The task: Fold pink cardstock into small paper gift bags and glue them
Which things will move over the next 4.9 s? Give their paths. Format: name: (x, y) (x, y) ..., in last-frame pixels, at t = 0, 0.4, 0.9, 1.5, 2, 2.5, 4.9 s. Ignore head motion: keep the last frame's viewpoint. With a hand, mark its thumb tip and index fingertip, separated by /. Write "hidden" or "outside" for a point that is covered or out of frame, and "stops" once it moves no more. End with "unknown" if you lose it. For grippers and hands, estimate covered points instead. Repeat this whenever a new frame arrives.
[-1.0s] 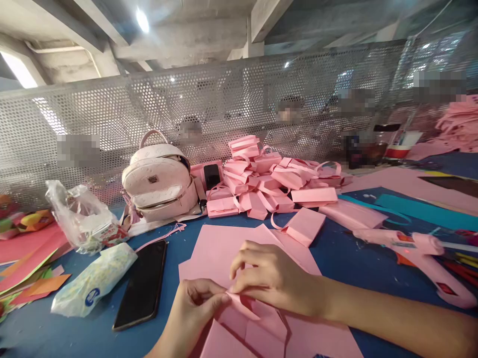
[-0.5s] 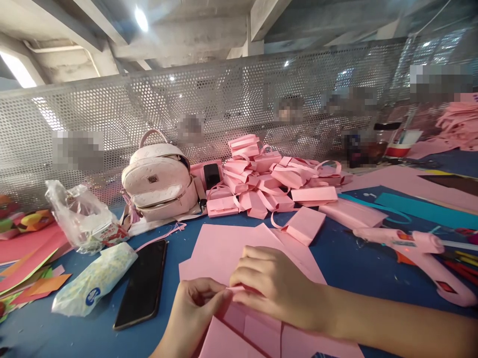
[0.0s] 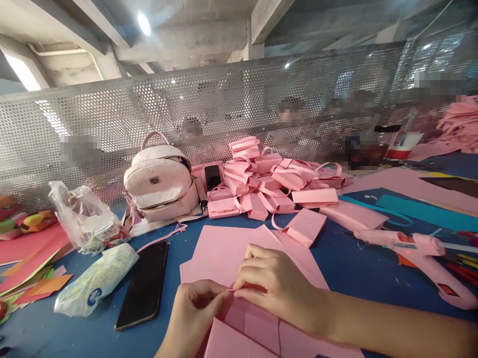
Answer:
pink cardstock gift bag: (243, 336) (248, 334) (253, 331) (257, 331) (247, 313) (254, 320) (246, 329)
pink hot glue gun: (417, 252) (417, 252) (417, 252) (417, 252) (417, 252) (417, 252) (415, 264)
left hand: (230, 289)/(234, 296) (232, 293)/(237, 301) (236, 294)/(237, 302) (237, 287)/(233, 297) (221, 273)/(217, 280) (227, 281)/(224, 294) (241, 282)/(240, 285)
right hand: (232, 289)/(238, 294) (235, 294)/(239, 288) (238, 293)/(238, 292) (236, 291)/(237, 289) (238, 263)/(246, 266) (240, 269)/(246, 275) (390, 272)/(376, 283)

